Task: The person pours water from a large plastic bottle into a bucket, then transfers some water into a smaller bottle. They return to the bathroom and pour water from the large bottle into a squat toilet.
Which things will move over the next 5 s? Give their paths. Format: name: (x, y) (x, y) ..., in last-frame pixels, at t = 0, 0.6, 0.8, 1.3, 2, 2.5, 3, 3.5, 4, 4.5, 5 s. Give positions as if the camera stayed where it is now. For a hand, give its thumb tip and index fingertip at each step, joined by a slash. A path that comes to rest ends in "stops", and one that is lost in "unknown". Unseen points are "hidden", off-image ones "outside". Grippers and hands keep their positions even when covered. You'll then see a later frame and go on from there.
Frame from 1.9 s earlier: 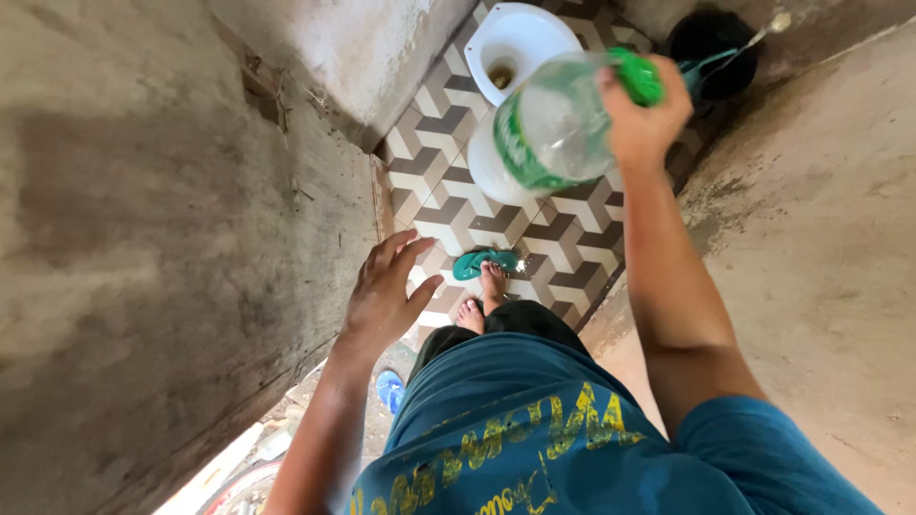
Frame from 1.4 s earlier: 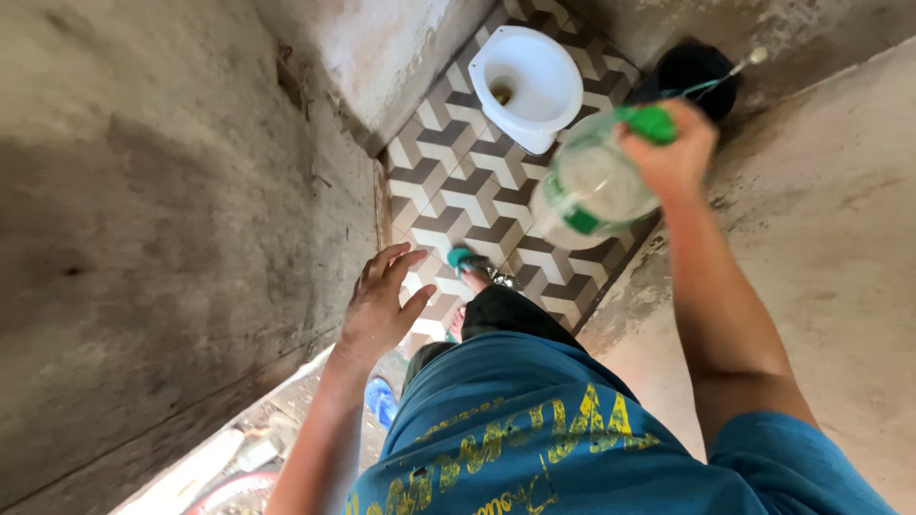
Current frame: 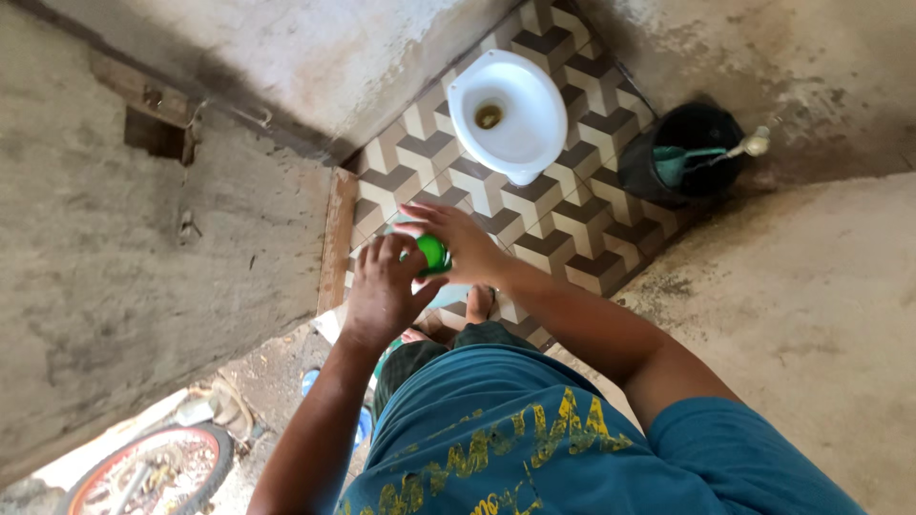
large clear plastic bottle with green label and cap: (429, 262) (460, 216) (474, 191) (570, 160) (643, 179) (662, 209) (564, 193) (538, 170) (527, 183) (533, 176) (538, 178)
left hand: (441, 284)/(423, 269) (398, 297)/(362, 255) (409, 291)/(384, 256) (431, 289)/(414, 255) (424, 254)/(414, 219) (435, 217)/(438, 188) (489, 142)/(545, 225) (476, 132)/(544, 181) (482, 142)/(536, 196) (473, 141)/(538, 185) (488, 195)/(518, 155)
right hand: (414, 285)/(403, 225) (455, 213)/(458, 179) (483, 173)/(498, 143) (618, 119)/(637, 107) (753, 177)/(771, 166) (809, 273)/(806, 253) (628, 230)/(671, 209) (510, 218)/(558, 198) (503, 208)/(547, 183) (491, 221)/(528, 199) (506, 200)/(544, 174)

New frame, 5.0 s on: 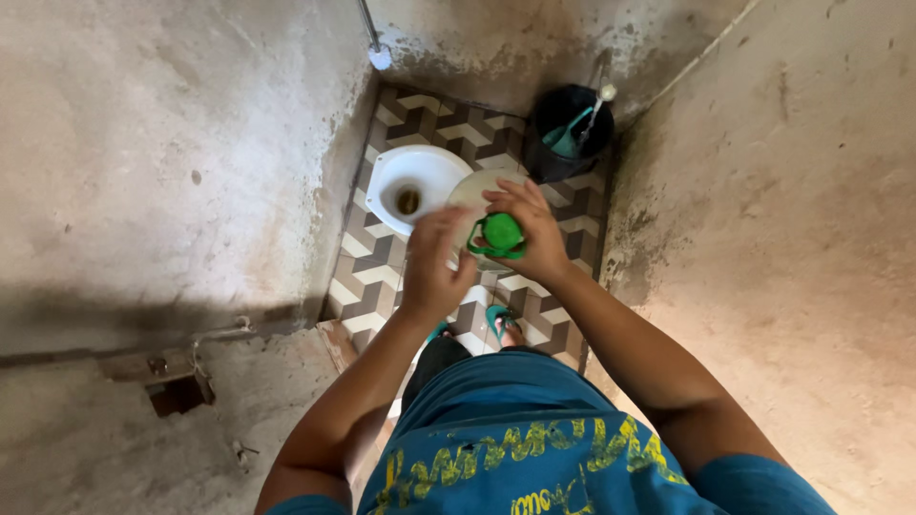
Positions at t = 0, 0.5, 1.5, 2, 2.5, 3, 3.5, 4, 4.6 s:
large clear plastic bottle with green label and cap: (490, 217) (525, 196) (528, 183) (521, 177) (527, 181) (522, 190) (529, 220) (534, 250) (526, 279)
teal plastic water dipper: (561, 139) (561, 139) hidden hidden hidden (563, 157) (572, 165) (577, 187) (578, 205)
left hand: (467, 252)/(468, 212) (544, 225)/(539, 217) (551, 203)/(543, 199) (546, 199)/(540, 192) (550, 200)/(545, 201) (545, 200)/(538, 189) (545, 217)/(539, 210) (550, 244)/(533, 245) (556, 276)/(553, 270)
right hand: (479, 248)/(491, 212) (528, 229)/(526, 193) unknown

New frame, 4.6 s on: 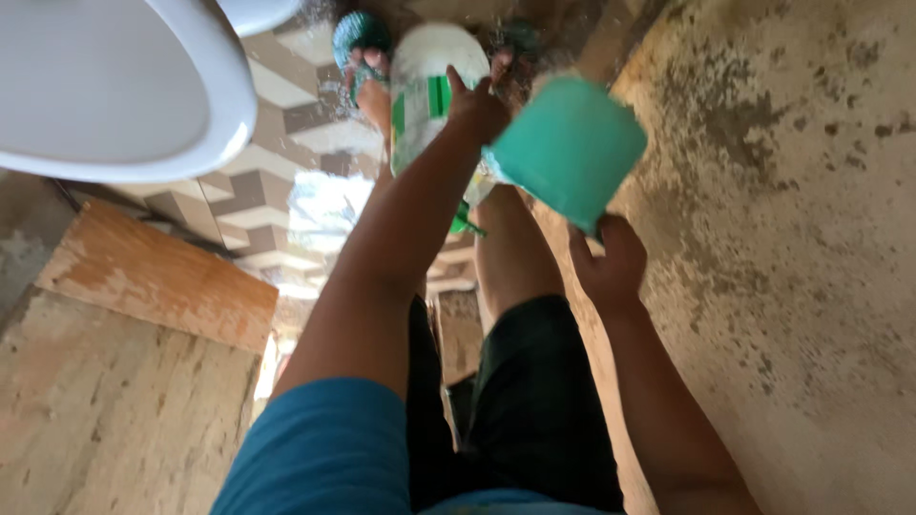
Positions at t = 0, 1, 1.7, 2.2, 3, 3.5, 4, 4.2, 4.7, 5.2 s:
large clear plastic bottle with green label and cap: (437, 114) (427, 87) (430, 104) (410, 77) (437, 34) (427, 31) (424, 53) (421, 61) (414, 81) (401, 113)
teal plastic water dipper: (568, 149) (477, 200) (589, 87) (623, 67) (737, 3) (687, 83) hidden hidden hidden outside
left hand: (498, 126)/(502, 87) (460, 153)/(464, 147) (530, 134)/(531, 100) (496, 84)/(442, 9) (499, 75)/outside (479, 103)/(461, 0) (481, 147)/(438, 44) (456, 172)/(407, 87) (406, 234)/(380, 183) (371, 184)/(364, 171)
right hand: (570, 222)/(586, 220) (508, 154)/(497, 156) (575, 79)/(563, 85) unknown

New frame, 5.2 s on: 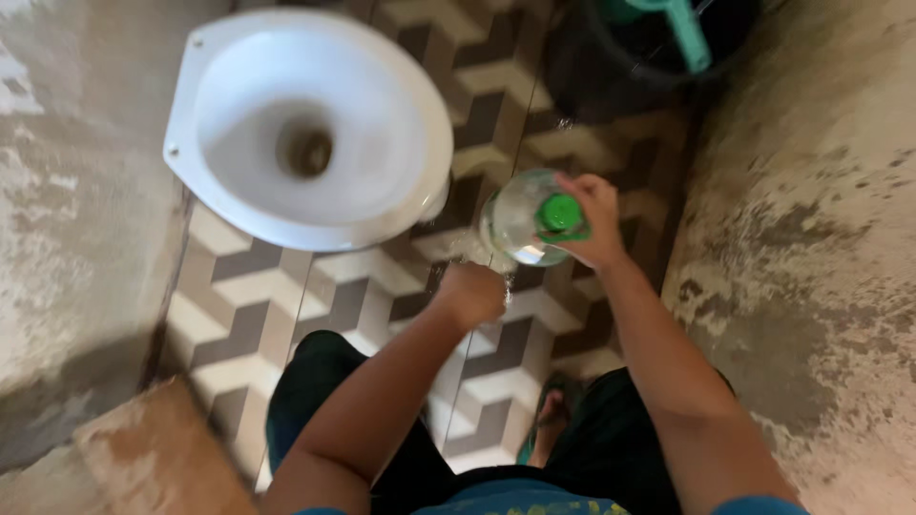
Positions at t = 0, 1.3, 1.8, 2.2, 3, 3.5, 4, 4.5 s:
large clear plastic bottle with green label and cap: (534, 217) (601, 270) (630, 226) (620, 258) (611, 239) (600, 263) (607, 277) (610, 282)
left hand: (493, 300)/(485, 295) (573, 318)/(540, 225) (572, 298)/(537, 210) (576, 289)/(526, 198) (539, 252)/(494, 202) (571, 328)/(528, 223) (605, 341)/(597, 265) (608, 344)/(599, 285)
right hand: (540, 241)/(563, 178) (619, 252)/(649, 217) (686, 215)/(714, 200) (691, 214)/(715, 195) (729, 197)/(738, 193) (659, 229)/(674, 203) (629, 279)/(652, 243) (634, 281)/(654, 245)

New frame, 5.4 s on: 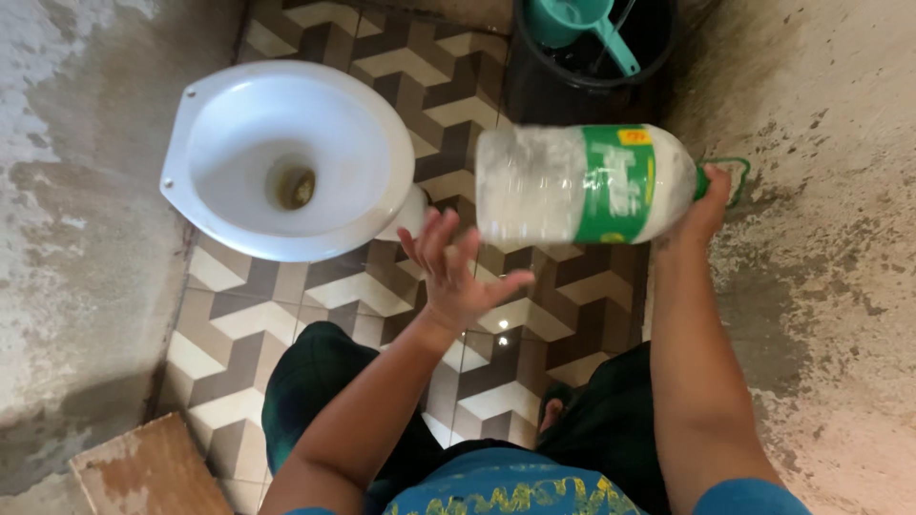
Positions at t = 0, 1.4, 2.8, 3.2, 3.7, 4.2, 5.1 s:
large clear plastic bottle with green label and cap: (590, 183) (589, 201) (570, 208) (586, 186) (569, 209) (583, 188) (571, 193)
left hand: (532, 277)/(475, 229) (459, 221)/(449, 210) (505, 228)/(479, 214) (504, 229)/(479, 216) (505, 226)/(482, 223) (504, 233)/(483, 222) (499, 232)/(474, 215)
right hand: (705, 166)/(684, 160) (703, 167)/(709, 161) (698, 180)/(673, 171) (706, 171)/(676, 157) (699, 164)/(687, 163) (698, 170)/(682, 173) (696, 172)/(665, 163)

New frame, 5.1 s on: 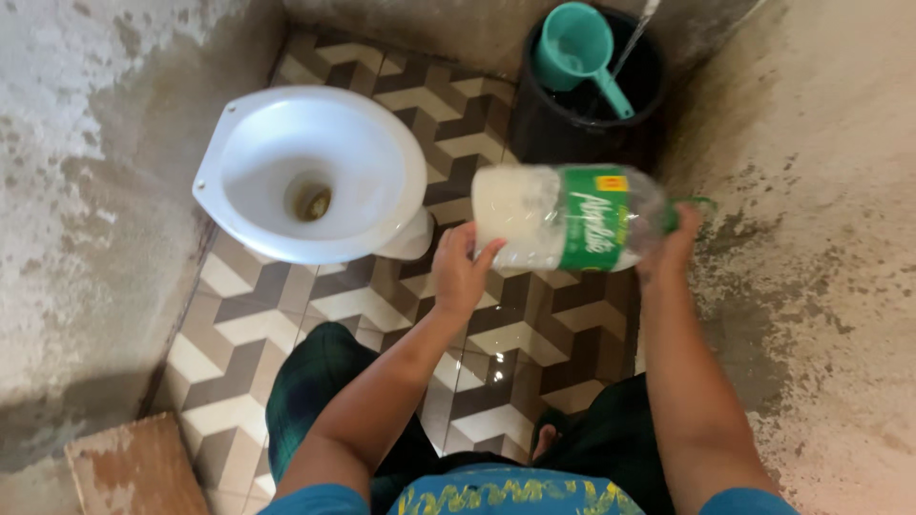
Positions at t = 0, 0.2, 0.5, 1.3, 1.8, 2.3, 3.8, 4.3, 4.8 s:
large clear plastic bottle with green label and cap: (570, 217) (556, 245) (581, 204) (576, 226) (572, 226) (562, 236) (556, 245) (552, 230) (548, 247)
left hand: (503, 246)/(480, 231) (497, 248)/(475, 243) (502, 252)/(481, 235) (508, 252)/(486, 240) (514, 252)/(483, 245) (511, 252)/(473, 249) (490, 245)/(474, 234) (486, 234)/(464, 227) (485, 235)/(470, 233)
right hand: (683, 205)/(656, 198) (656, 211)/(646, 215) (694, 204)/(671, 200) (698, 216)/(682, 205) (686, 195)/(670, 199) (692, 199)/(682, 196) (663, 204)/(648, 209) (656, 211)/(640, 215) (646, 211)/(638, 218)

